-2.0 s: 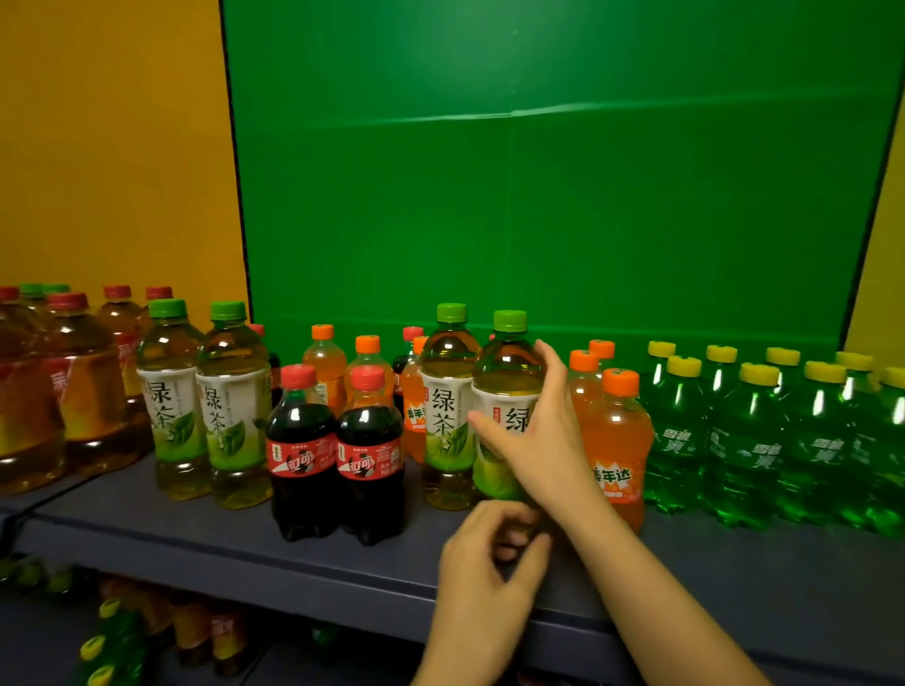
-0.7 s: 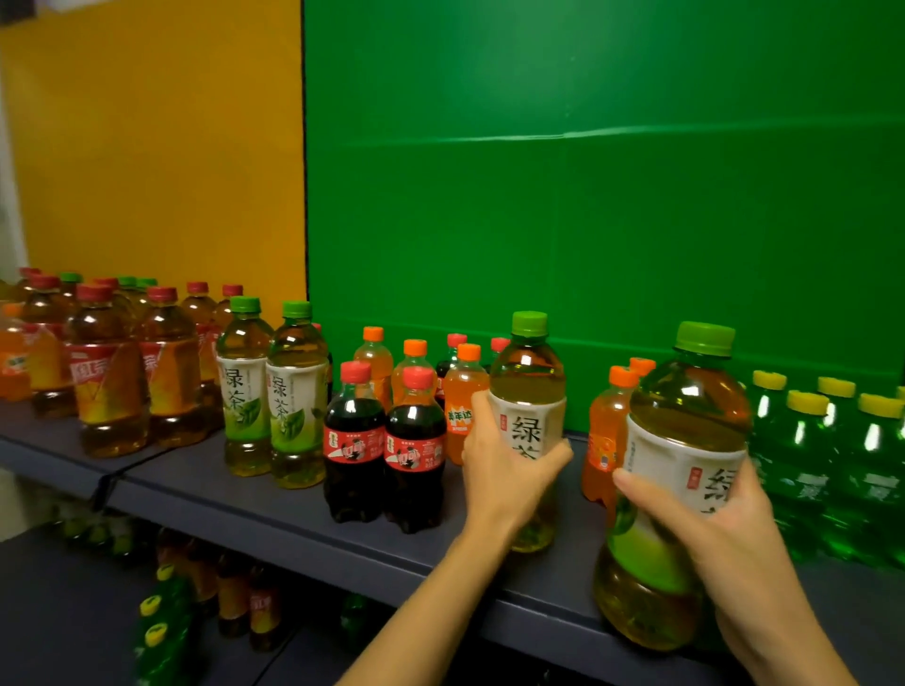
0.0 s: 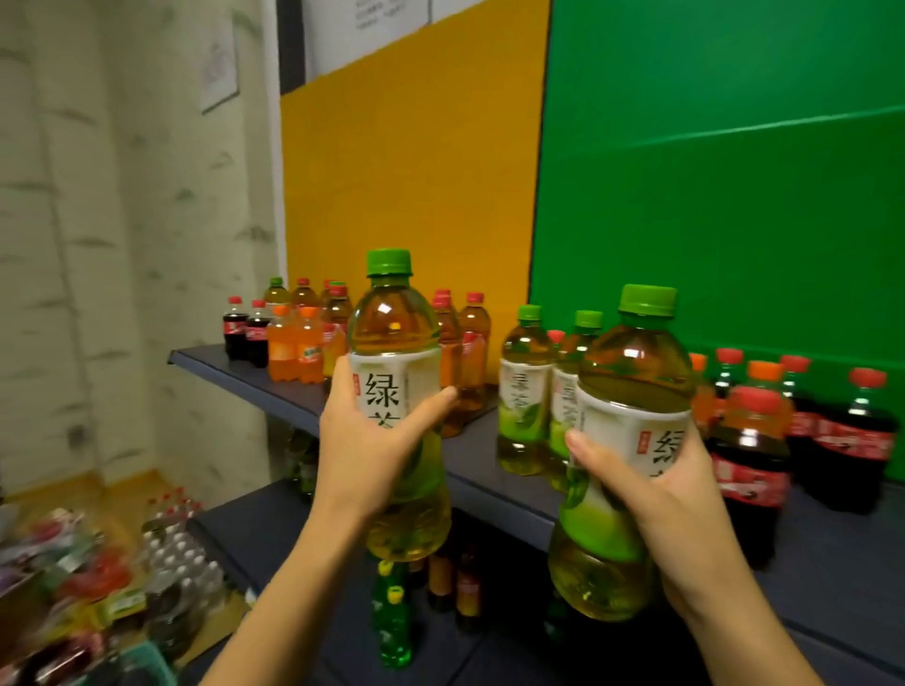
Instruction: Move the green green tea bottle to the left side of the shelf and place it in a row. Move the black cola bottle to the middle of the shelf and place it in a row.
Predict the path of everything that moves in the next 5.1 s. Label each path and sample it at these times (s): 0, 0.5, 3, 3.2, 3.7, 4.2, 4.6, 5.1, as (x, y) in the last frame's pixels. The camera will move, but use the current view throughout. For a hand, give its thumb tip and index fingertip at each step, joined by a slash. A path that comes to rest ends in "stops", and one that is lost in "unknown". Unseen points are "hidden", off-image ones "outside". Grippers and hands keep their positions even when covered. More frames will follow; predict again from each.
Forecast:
green tea bottle: (625, 455) (249, 412) (219, 314) stops
green tea bottle: (397, 406) (37, 415) (254, 295) stops
small cola bottle with red cap: (236, 328) (236, 328) (236, 328) (236, 328) (234, 328) (237, 331) (210, 326) (226, 365)
small cola bottle with red cap: (259, 332) (259, 332) (259, 332) (259, 332) (258, 332) (254, 335) (241, 335) (250, 398)
left hand: (465, 399)/(407, 345) (89, 406)/(61, 384) (231, 300)/(244, 301) (185, 297)/(189, 296) (226, 339)/(232, 316) (233, 338)/(238, 328) (197, 333)/(221, 321) (198, 379)/(242, 363)
right hand: (578, 460)/(597, 378) (196, 404)/(247, 367) (196, 316)/(235, 299) (179, 323)/(202, 296) (238, 330)/(272, 310) (233, 334)/(258, 326) (221, 336)/(240, 325) (233, 396)/(251, 378)

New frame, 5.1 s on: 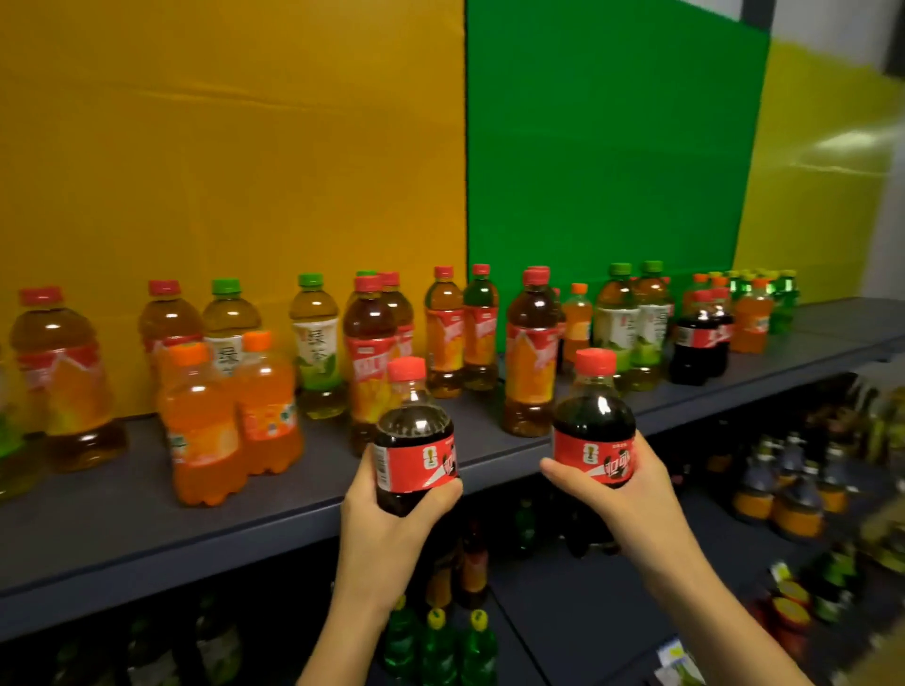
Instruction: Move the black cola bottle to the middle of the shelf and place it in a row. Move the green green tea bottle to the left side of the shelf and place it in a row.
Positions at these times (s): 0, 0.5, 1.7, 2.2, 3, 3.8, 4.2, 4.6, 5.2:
small cola bottle with red cap: (413, 460) (648, 404) (707, 348) (652, 342) (646, 345) (646, 345) (646, 345) hidden hidden
small cola bottle with red cap: (594, 443) (762, 402) (733, 326) (695, 324) (694, 324) (694, 324) hidden hidden hidden
green tea bottle: (617, 325) (617, 325) (617, 325) (617, 325) (617, 325) (641, 339) (645, 374) (629, 550) outside
green tea bottle: (651, 322) (651, 322) (651, 322) (651, 322) (651, 322) (645, 330) (687, 336) (625, 405) (187, 499)
left hand: (462, 496)/(432, 439) (705, 425)/(664, 384) (767, 345)/(718, 327) (704, 339)/(660, 328) (690, 327)/(673, 313) (662, 337)/(626, 324) (666, 365)/(626, 355) (679, 510)/(553, 502) outside
right hand: (540, 471)/(568, 421) (725, 409)/(737, 381) (717, 335)/(719, 315) (691, 328)/(694, 310) (724, 307)/(719, 278) (641, 339)/(632, 311) (701, 345)/(657, 321) (643, 414)/(585, 373) (125, 534)/(151, 443)

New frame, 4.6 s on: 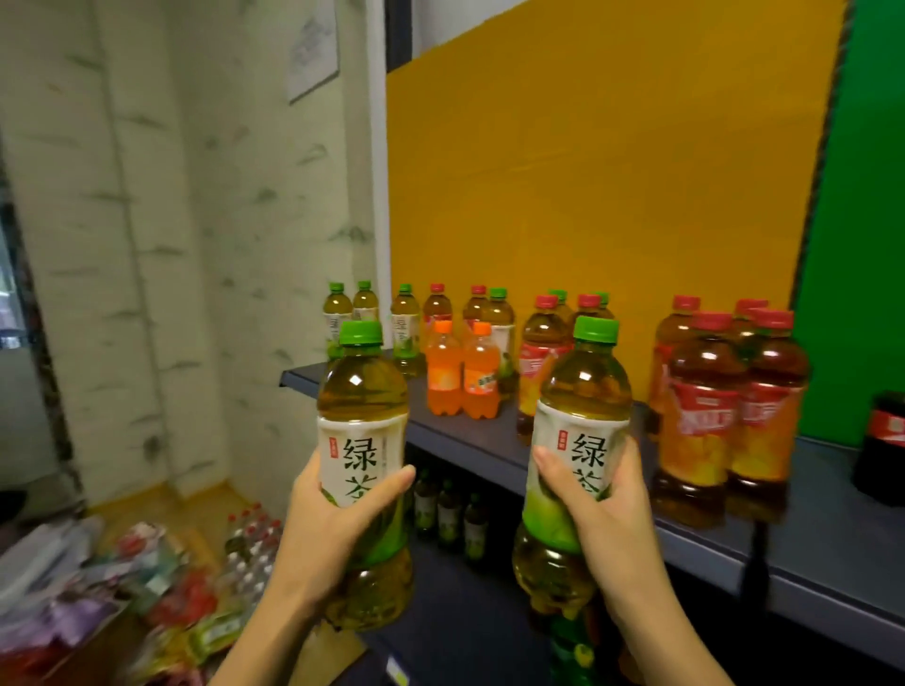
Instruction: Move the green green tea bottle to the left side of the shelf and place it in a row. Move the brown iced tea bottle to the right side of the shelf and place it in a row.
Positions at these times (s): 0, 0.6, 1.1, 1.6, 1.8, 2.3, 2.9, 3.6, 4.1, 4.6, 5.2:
green tea bottle: (363, 474) (242, 396) (310, 340) (356, 333) stops
green tea bottle: (575, 464) (360, 376) (370, 343) (383, 337) stops
brown iced tea bottle with red cap: (437, 308) (437, 308) (437, 308) (437, 308) (437, 308) (437, 308) (437, 308) (441, 319) (428, 307) (401, 232) (458, 303)
brown iced tea bottle with red cap: (477, 307) (477, 307) (477, 307) (477, 307) (477, 307) (477, 307) (477, 307) (468, 332) (456, 285) (447, 208) (535, 309)
left hand: (409, 491)/(391, 443) (280, 396)/(260, 378) (329, 345)/(321, 330) (369, 338)/(358, 322) (373, 339)/(360, 319) (352, 331)/(351, 312) (441, 315)/(420, 291) (457, 322)/(435, 297) (446, 296)/(426, 281) (414, 219)/(404, 203) (483, 289)/(484, 263)
right hand: (539, 463)/(570, 417) (332, 373)/(366, 350) (349, 340)/(379, 324) (363, 336)/(395, 322) (358, 332)/(395, 322) (377, 315)/(397, 301) (454, 304)/(485, 277) (460, 314)/(482, 299) (445, 267)/(474, 241) (422, 175)/(448, 150) (507, 258)/(571, 225)

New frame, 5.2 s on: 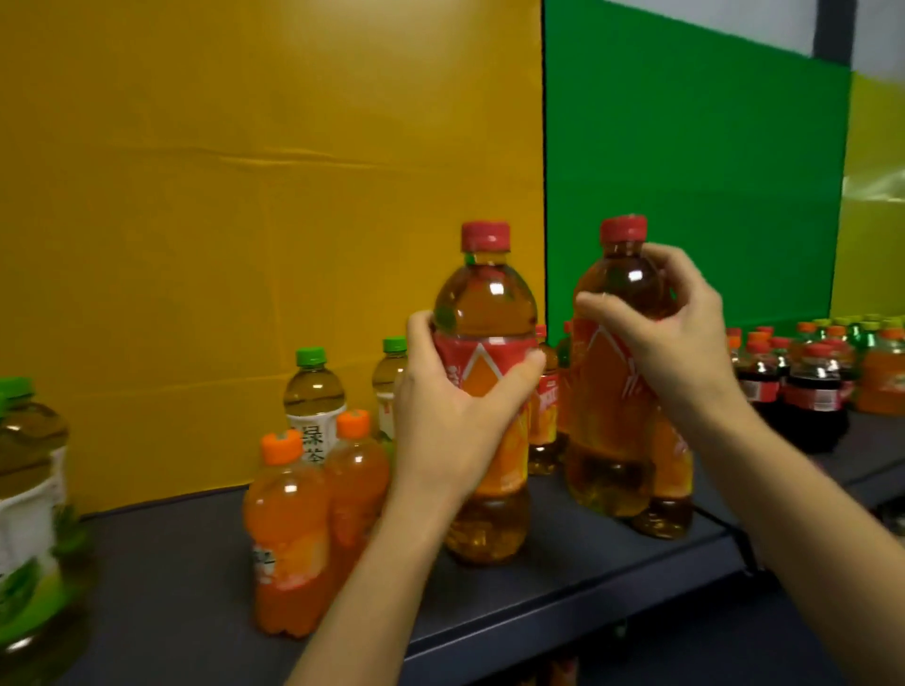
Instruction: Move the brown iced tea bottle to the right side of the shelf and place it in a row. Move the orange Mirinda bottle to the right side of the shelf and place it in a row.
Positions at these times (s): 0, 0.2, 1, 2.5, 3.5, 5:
brown iced tea bottle with red cap: (485, 389) (573, 438) (576, 443) (570, 434) (570, 434) hidden
brown iced tea bottle with red cap: (618, 368) (639, 400) (577, 383) (592, 389) (592, 389) hidden
orange Mirinda bottle: (288, 532) (288, 532) (288, 532) (288, 532) (408, 513) outside
orange Mirinda bottle: (358, 488) (358, 488) (358, 488) (358, 488) (508, 506) outside
left hand: (549, 354)/(481, 308) (627, 409)/(548, 357) (607, 422)/(523, 382) (343, 527)/(301, 513) (483, 511)/(433, 471) outside
right hand: (577, 296)/(610, 249) (583, 343)/(616, 297) (542, 361)/(562, 336) (408, 467)/(411, 422) (489, 507)/(493, 467) outside

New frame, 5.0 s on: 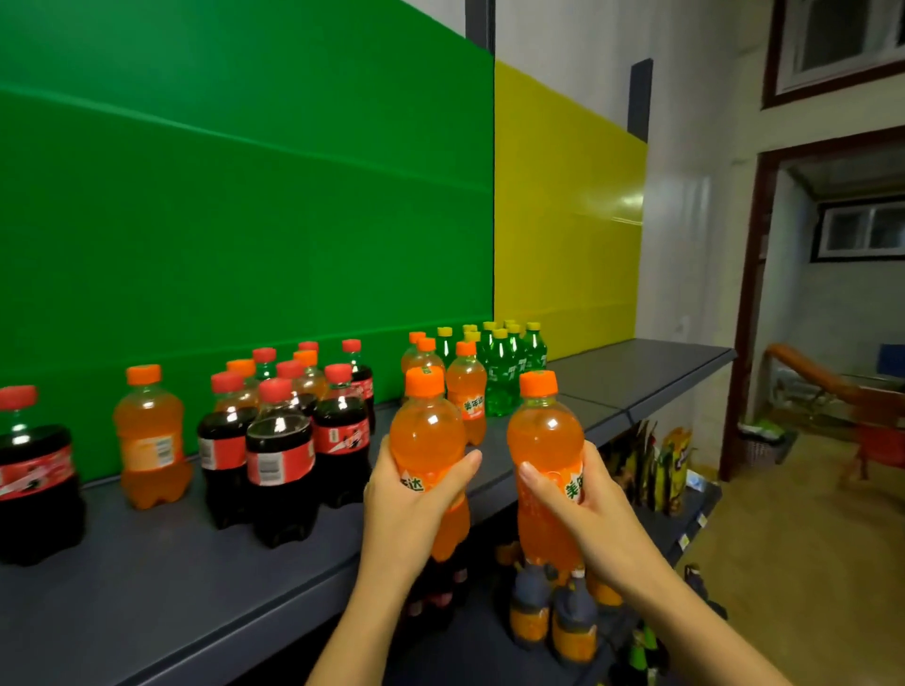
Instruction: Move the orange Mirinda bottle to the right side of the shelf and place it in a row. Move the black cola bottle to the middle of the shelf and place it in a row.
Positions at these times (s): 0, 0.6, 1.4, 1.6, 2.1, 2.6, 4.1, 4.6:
orange Mirinda bottle: (428, 460) (437, 417) (421, 407) stops
orange Mirinda bottle: (546, 474) (511, 404) (494, 399) (488, 408) stops
small cola bottle with red cap: (310, 351) (310, 351) (310, 351) (310, 351) (310, 351) (310, 351) (294, 237) (144, 267)
small cola bottle with red cap: (356, 382) (356, 382) (356, 382) (356, 382) (356, 382) (356, 382) (344, 262) (237, 277)
left hand: (481, 459)/(440, 422) (469, 405)/(433, 395) (455, 416)/(410, 397) (440, 404)/(420, 388) (326, 296)/(309, 298) (319, 347)/(290, 337) (302, 227)/(278, 196) (152, 225)/(123, 190)
right hand: (524, 470)/(532, 442) (503, 399)/(497, 388) (506, 401)/(504, 373) (510, 382)/(506, 351) (363, 299)/(357, 291) (347, 363)/(354, 358) (325, 252)/(338, 242) (209, 252)/(225, 253)

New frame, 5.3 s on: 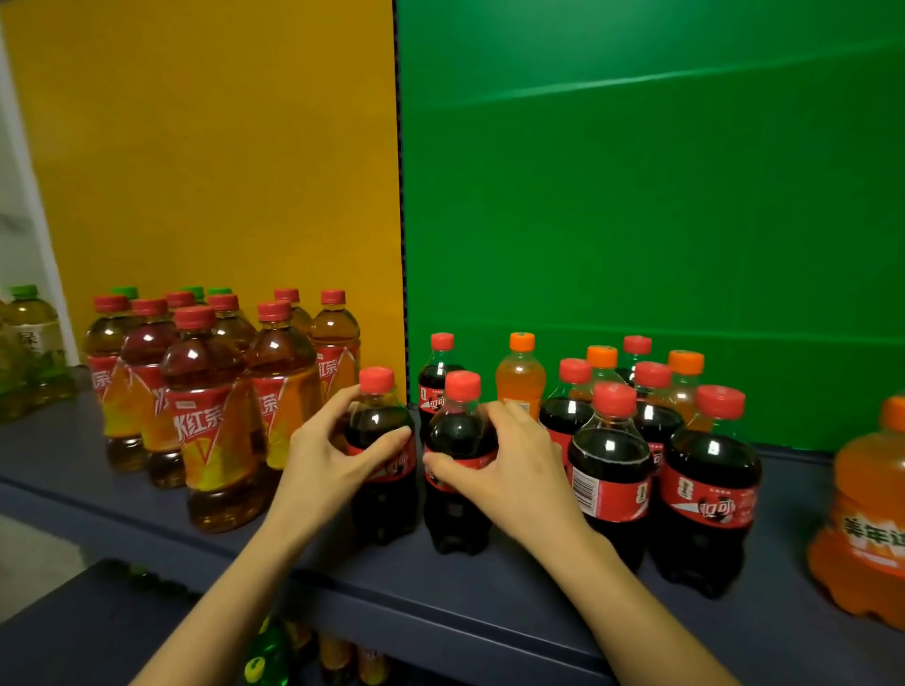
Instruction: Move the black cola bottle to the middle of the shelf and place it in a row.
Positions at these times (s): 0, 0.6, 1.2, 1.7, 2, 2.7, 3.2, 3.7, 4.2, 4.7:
small cola bottle with red cap: (379, 455) (410, 469) stops
orange Mirinda bottle: (602, 369) (602, 369) (602, 369) (605, 380) (608, 379) (681, 297) (752, 408) (739, 431) (731, 413) (731, 413)
orange Mirinda bottle: (683, 388) (683, 388) (683, 388) (678, 389) (680, 388) (802, 341) (846, 396) (815, 447) (815, 459) (815, 459)
left hand: (414, 430)/(394, 385) (436, 357)/(416, 325) (617, 350)/(594, 336) (598, 400)/(611, 384) (598, 402)/(613, 390) (698, 286)/(696, 264) (769, 400)/(772, 376) (748, 421)/(753, 399) (655, 289)/(646, 285) (525, 359)/(510, 320)
right hand: (421, 452)/(455, 430) (510, 384)/(505, 344) (684, 353)/(698, 342) (692, 418)/(665, 398) (687, 417)/(663, 402) (804, 334)/(789, 313) (827, 398)/(841, 374) (834, 434)/(815, 398) (738, 319)/(741, 291) (614, 351)/(640, 327)

